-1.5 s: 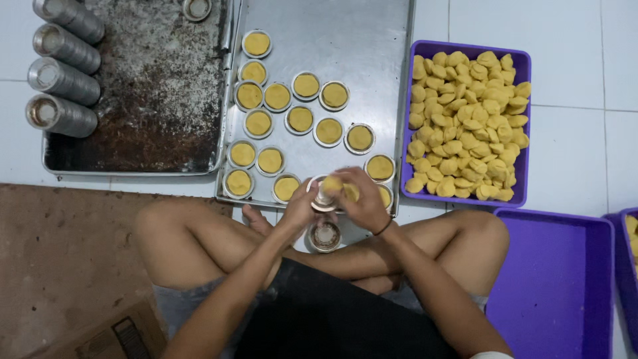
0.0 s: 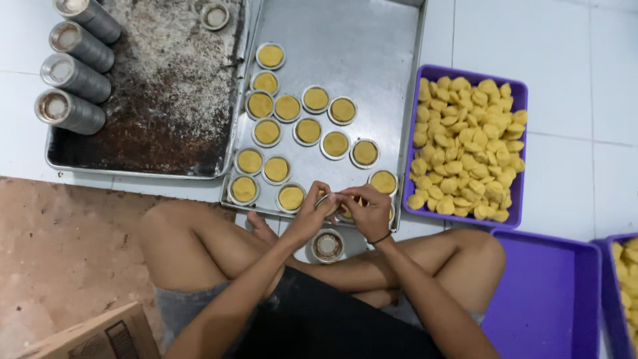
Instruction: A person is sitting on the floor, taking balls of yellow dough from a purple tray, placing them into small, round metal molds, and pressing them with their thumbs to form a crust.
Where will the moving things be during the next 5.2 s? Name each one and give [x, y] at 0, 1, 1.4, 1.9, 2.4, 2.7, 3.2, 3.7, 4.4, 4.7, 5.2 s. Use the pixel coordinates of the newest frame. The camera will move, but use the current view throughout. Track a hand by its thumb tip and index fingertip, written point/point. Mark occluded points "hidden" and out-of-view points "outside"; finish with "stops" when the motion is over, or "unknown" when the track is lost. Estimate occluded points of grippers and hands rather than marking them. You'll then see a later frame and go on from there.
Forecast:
small round metal mold: [327, 203] [317, 206] [308, 168] stops
small round metal mold: hidden hidden [293, 194] [332, 199] [331, 202] [329, 206] [331, 204] [331, 207] [336, 209] [335, 211] [321, 199]
yellow dough ball: hidden [314, 214] [308, 168] stops
yellow dough ball: hidden hidden hidden hidden [435, 163] [470, 163] [465, 175] [470, 176] [333, 208] [336, 212] [320, 201]
left hand: [337, 200]/[333, 200] [323, 189]/[328, 199] [290, 186]/[282, 184] [339, 203]/[340, 194] [336, 208]/[344, 199] [337, 211]/[346, 202] [337, 207]/[341, 199] [339, 208]/[342, 201] [346, 220]/[347, 200] [342, 206]/[348, 198] [318, 194]/[321, 192]
right hand: [338, 200]/[344, 198] [317, 208]/[327, 204] [312, 166]/[320, 157] [418, 184]/[414, 161] [438, 180]/[444, 168] [476, 175]/[478, 158] [455, 180]/[466, 181] [452, 175]/[464, 180] [340, 203]/[345, 216] [342, 206]/[344, 218] [326, 220]/[317, 199]

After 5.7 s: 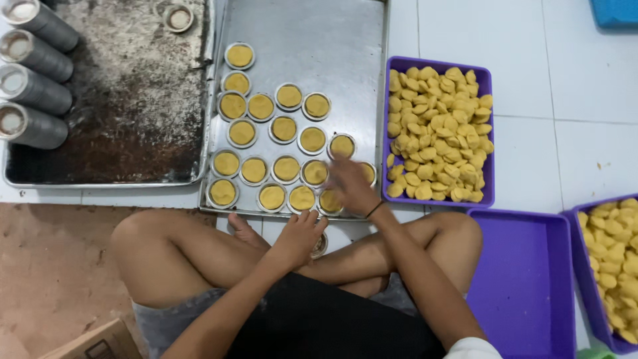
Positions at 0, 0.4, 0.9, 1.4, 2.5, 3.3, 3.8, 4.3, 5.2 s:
rust-stained round metal mold: [316, 244] [319, 241] [312, 204] [313, 206] [317, 207] [318, 210] [312, 207] [316, 198] [318, 196]
yellow dough ball: hidden hidden hidden [406, 154] [398, 185] [397, 189] [343, 193] [315, 197] [318, 197]
left hand: [309, 272]/[325, 229] [327, 250]/[323, 244] [311, 198]/[300, 209] [313, 200]/[302, 210] [316, 200]/[308, 209] [317, 201]/[309, 209] [308, 199]/[305, 202] [311, 195]/[315, 186] [323, 201]/[325, 188]
right hand: [328, 189]/[329, 183] [390, 184]/[391, 175] [423, 156]/[428, 155] [399, 168]/[407, 156] [397, 199]/[400, 194] [398, 207]/[395, 184] [336, 195]/[343, 197] [319, 199]/[316, 203] [320, 200]/[320, 204]

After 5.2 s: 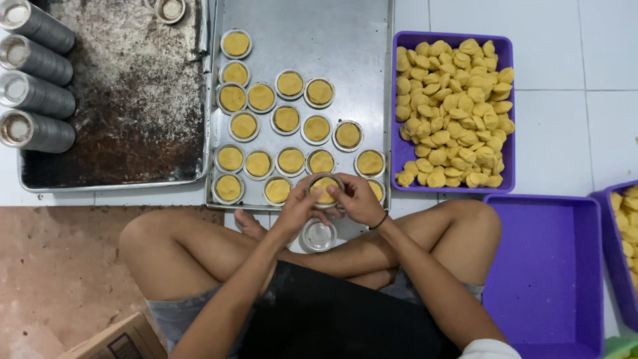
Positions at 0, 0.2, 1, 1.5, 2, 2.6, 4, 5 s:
rust-stained round metal mold: [324, 190] [322, 197] [370, 122] [364, 140] stops
small round metal mold: [318, 234] [318, 234] [318, 234] [318, 234] [327, 240] [324, 201] [318, 198] [322, 204]
yellow dough ball: [324, 190] [322, 197] [370, 122] [364, 140] stops
yellow dough ball: hidden hidden hidden hidden hidden hidden [343, 186] [321, 205]
left hand: [328, 195]/[330, 181] [323, 191]/[327, 185] [346, 231]/[347, 208] [340, 243]/[342, 210] [322, 245]/[337, 222] [318, 194]/[316, 200] [317, 193]/[319, 190] [334, 208]/[338, 185]
right hand: [326, 194]/[326, 198] [322, 198]/[322, 201] [374, 140]/[367, 124] [370, 159]/[369, 143] [425, 147]/[425, 141] [387, 171]/[384, 185] [341, 191]/[348, 185] [329, 195]/[329, 204]

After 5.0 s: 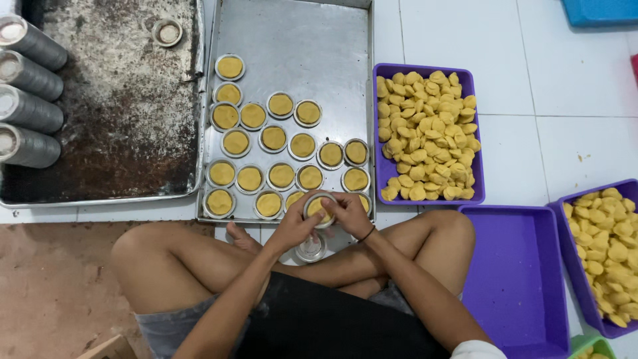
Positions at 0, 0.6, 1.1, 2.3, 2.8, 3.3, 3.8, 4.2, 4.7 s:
small round metal mold: [319, 209] [310, 206] [353, 128] [355, 134] stops
small round metal mold: [310, 246] [310, 246] [310, 246] [315, 209] [309, 201] [314, 203] [297, 196] [350, 110] [353, 110]
yellow dough ball: [319, 209] [311, 208] [354, 126] [355, 134] stops
yellow dough ball: hidden hidden hidden hidden [310, 201] [311, 202] [297, 197] [323, 157] [353, 110]
left hand: [326, 215]/[330, 194] [310, 196]/[313, 196] [318, 261]/[325, 238] [311, 201]/[306, 209] [310, 203]/[314, 195] [320, 216]/[320, 197] [299, 200]/[296, 189] [327, 240]/[323, 230] [309, 247]/[323, 236]
right hand: [321, 204]/[321, 212] [309, 227]/[307, 197] [341, 147]/[348, 133] [331, 192]/[340, 201] [311, 212]/[306, 184] [316, 198]/[315, 209] [303, 220]/[302, 185] [348, 123]/[341, 114] [398, 139]/[406, 129]

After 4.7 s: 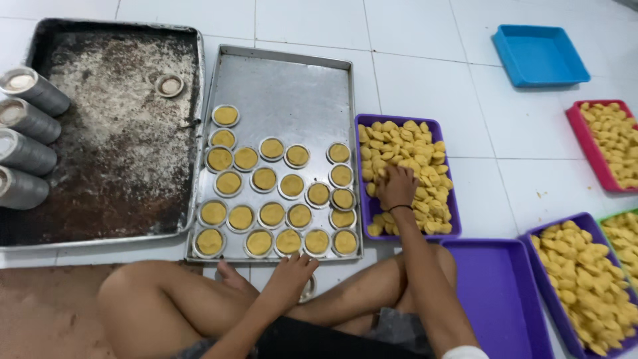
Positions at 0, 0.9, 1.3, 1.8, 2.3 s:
small round metal mold: [304, 287] [310, 287] [311, 282] [312, 254] [302, 240]
yellow dough ball: hidden hidden hidden [366, 230] [309, 237]
left hand: [299, 285]/[313, 272] [302, 298]/[311, 280] [312, 300]/[311, 280] [317, 253]/[312, 260] [293, 235]/[305, 243]
right hand: [379, 179]/[386, 170] [367, 233]/[366, 230] [370, 235]/[366, 236] [365, 228]/[362, 222] [307, 246]/[307, 230]

